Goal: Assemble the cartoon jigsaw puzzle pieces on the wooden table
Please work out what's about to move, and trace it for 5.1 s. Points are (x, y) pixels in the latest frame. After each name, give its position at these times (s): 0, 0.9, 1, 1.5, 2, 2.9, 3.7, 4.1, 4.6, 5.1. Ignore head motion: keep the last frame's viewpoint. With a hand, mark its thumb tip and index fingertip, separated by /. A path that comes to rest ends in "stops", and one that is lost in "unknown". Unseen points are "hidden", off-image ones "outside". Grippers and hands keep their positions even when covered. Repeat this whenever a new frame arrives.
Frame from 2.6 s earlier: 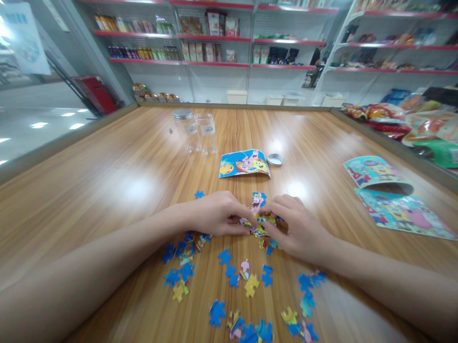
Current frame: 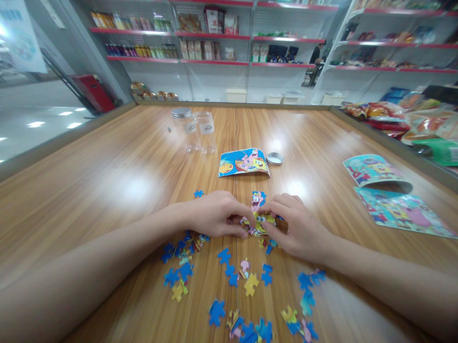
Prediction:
pink and yellow puzzle piece: (254, 229) (252, 230) (249, 232) (241, 233) (243, 232) (243, 232) (243, 232) (241, 232) (239, 233) (236, 232)
left hand: (248, 239)/(253, 230) (243, 230)/(253, 230) (238, 227)/(251, 233) (241, 240)/(244, 226) (242, 239)/(242, 224) (245, 234)/(236, 220) (227, 212)/(239, 213) (227, 237)/(246, 237) (231, 231)/(230, 231) (233, 238)/(237, 228)

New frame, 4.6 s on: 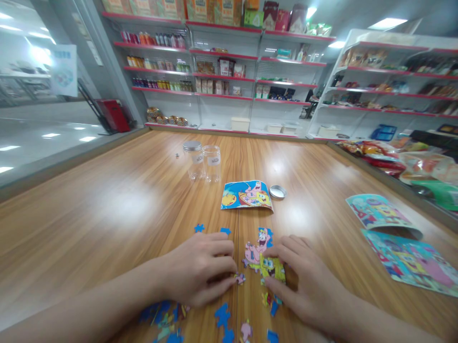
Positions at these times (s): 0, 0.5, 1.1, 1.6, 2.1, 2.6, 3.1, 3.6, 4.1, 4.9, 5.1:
pink and yellow puzzle piece: (240, 278) (237, 276) (236, 273) (235, 271) (238, 272) (237, 271) (237, 268) (237, 260) (237, 253) stops
left hand: (232, 279)/(231, 278) (235, 289)/(239, 275) (236, 288)/(235, 273) (234, 289)/(235, 265) (234, 289)/(240, 268) (236, 286)/(238, 269) (237, 281)/(237, 269) (236, 270)/(236, 258) (231, 265)/(238, 251) (237, 261)/(237, 253) (236, 259)/(235, 254)
right hand: (272, 278)/(265, 262) (272, 278)/(266, 262) (273, 279)/(266, 265) (272, 281)/(267, 268) (272, 281)/(266, 268) (272, 281)/(267, 267) (272, 281)/(267, 268) (272, 281)/(267, 267) (273, 283)/(267, 269) (272, 283)/(268, 270) (272, 285)/(269, 275)

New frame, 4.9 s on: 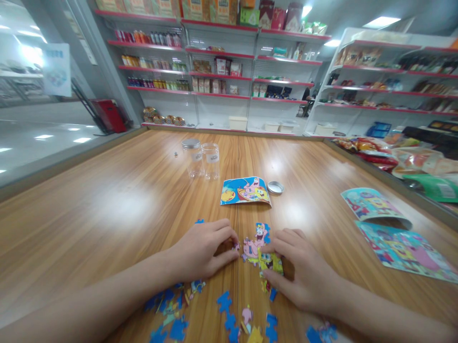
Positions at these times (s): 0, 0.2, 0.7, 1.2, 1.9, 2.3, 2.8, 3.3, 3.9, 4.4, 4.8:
pink and yellow puzzle piece: (235, 247) (235, 247) (235, 250) (236, 251) (236, 253) (235, 256) (234, 262) hidden hidden hidden (228, 261)
pink and white puzzle piece: (247, 317) (247, 317) (247, 317) (246, 316) (244, 292) (242, 291) (242, 291) (242, 285) (238, 277) stops
left hand: (237, 253)/(236, 246) (235, 251)/(235, 246) (231, 256)/(237, 248) (237, 270)/(238, 268) (236, 287)/(241, 287) (229, 254)/(237, 249) (229, 260)/(232, 258) (242, 291)/(239, 281) (229, 279)/(238, 275) (229, 284)/(241, 276) (230, 284)/(236, 273)
right hand: (270, 272)/(266, 260) (270, 274)/(267, 264) (269, 274)/(268, 265) (267, 310)/(256, 308) (273, 279)/(263, 277) stops

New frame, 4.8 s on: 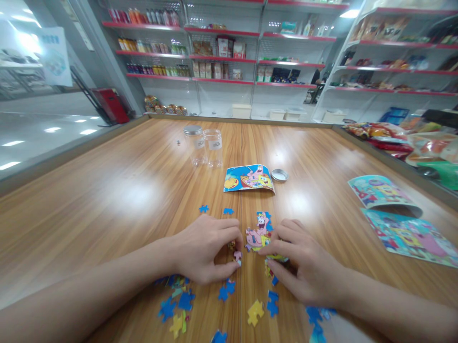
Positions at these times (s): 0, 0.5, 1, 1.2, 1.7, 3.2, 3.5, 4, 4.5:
pink and yellow puzzle piece: (232, 246) (232, 246) (232, 246) (232, 246) (232, 246) (232, 246) (232, 246) (230, 237) (226, 235)
pink and white puzzle piece: (238, 257) (243, 246) (244, 245) (245, 245) (244, 244) (243, 248) (240, 245) (239, 236) (241, 234)
left hand: (233, 264)/(239, 254) (241, 254)/(242, 242) (241, 252)/(242, 241) (229, 244)/(241, 237) (230, 241)/(237, 241) (237, 253)/(239, 246) (235, 253)/(239, 239) (237, 243)/(238, 232) (237, 238)/(234, 231)
right hand: (274, 261)/(263, 258) (273, 261)/(262, 258) (273, 261)/(263, 258) (273, 261)/(263, 258) (273, 261)/(264, 259) (272, 261)/(254, 249) stops

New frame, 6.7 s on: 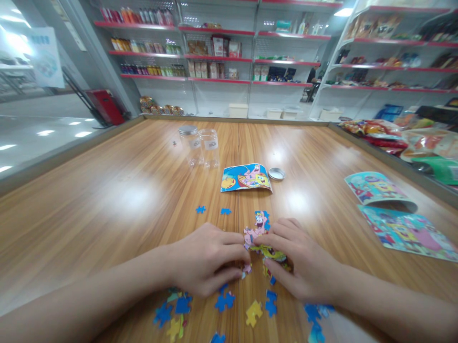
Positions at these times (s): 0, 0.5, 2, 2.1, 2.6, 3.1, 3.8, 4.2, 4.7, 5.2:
pink and white puzzle piece: (246, 270) (247, 267) (247, 262) (249, 263) (247, 288) stops
red striped and blue puzzle piece: hidden hidden hidden hidden (200, 265) hidden hidden (250, 257) (250, 249) (251, 255)
left hand: (239, 274)/(248, 271) (241, 270)/(245, 266) (242, 266)/(243, 262) (243, 266)/(243, 263) (196, 244)/(191, 241) (189, 282)/(183, 275) (203, 277)/(199, 286) (246, 256)/(239, 263) (248, 255)/(239, 249) (244, 256)/(253, 252)
right hand: (270, 260)/(257, 249) (269, 261)/(256, 248) (270, 260)/(257, 249) (271, 259)/(258, 248) (279, 254)/(267, 252) (279, 250)/(271, 250) (275, 262)/(261, 256) (274, 282)/(256, 276) (272, 256)/(254, 248) (273, 265)/(255, 258)

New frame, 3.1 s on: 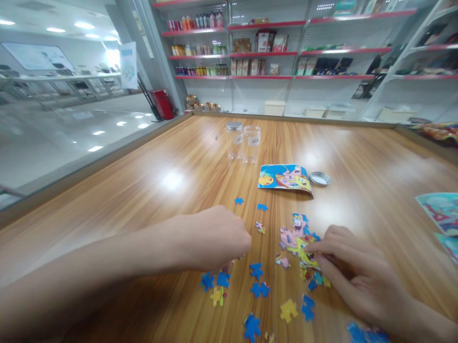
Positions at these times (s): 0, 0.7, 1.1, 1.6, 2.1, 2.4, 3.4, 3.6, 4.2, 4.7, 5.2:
left hand: (228, 261)/(225, 254) (243, 261)/(241, 267) (284, 254)/(277, 258) (286, 254)/(275, 246) (281, 254)/(289, 252) (278, 253)/(291, 250) (282, 259)/(291, 254) (280, 260)/(292, 245) (282, 257)/(288, 255) (274, 244)/(289, 249) (275, 255)/(292, 258)
right hand: (322, 259)/(313, 256) (316, 270)/(302, 259) (314, 288)/(295, 276) (313, 263)/(294, 249) (313, 271)/(294, 259) (313, 261)/(295, 247) stops

